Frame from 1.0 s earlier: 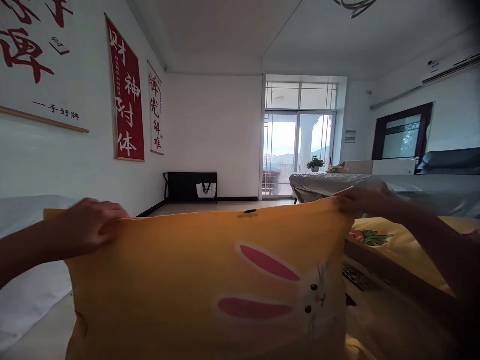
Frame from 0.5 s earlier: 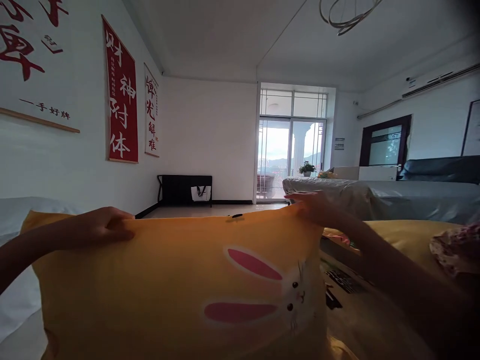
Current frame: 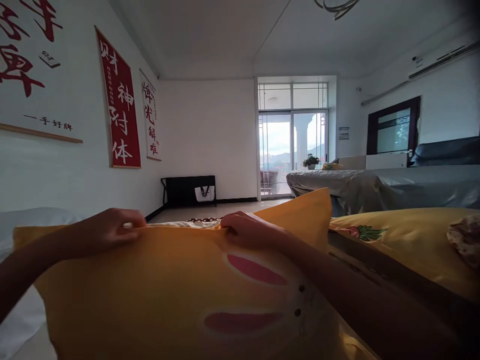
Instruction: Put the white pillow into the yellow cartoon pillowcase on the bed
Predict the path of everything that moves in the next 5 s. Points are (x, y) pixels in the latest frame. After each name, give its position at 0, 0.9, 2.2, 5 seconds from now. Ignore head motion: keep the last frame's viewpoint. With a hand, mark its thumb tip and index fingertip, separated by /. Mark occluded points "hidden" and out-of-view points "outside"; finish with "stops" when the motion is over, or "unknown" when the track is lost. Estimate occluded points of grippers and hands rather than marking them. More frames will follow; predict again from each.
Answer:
pillow in yellow bunny pillowcase: (187, 292) (195, 296) (199, 296) (204, 235)
right hand: (233, 233)/(235, 237) (240, 229)/(250, 230) (237, 236)/(244, 239) (306, 226)/(308, 231)

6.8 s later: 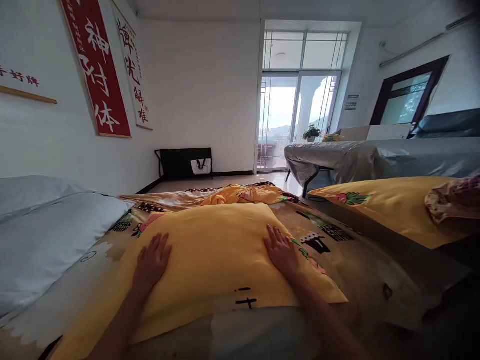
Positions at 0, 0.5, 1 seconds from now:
right hand: (267, 240)/(269, 228) (307, 282)/(300, 270) (241, 183)/(241, 186)

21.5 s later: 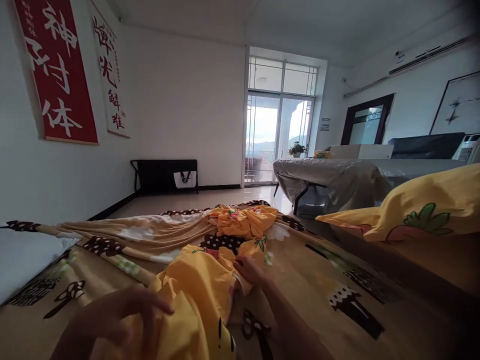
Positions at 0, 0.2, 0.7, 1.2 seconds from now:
empty yellow cartoon pillowcase: (199, 295) (197, 300) (198, 303) (190, 323)
left hand: (135, 332)/(168, 304) (174, 272)/(174, 272) (171, 273)/(176, 271) (210, 283)/(221, 278)
right hand: (235, 261)/(235, 263) (231, 269)/(231, 270) (246, 257)/(244, 261) (219, 283)/(201, 281)

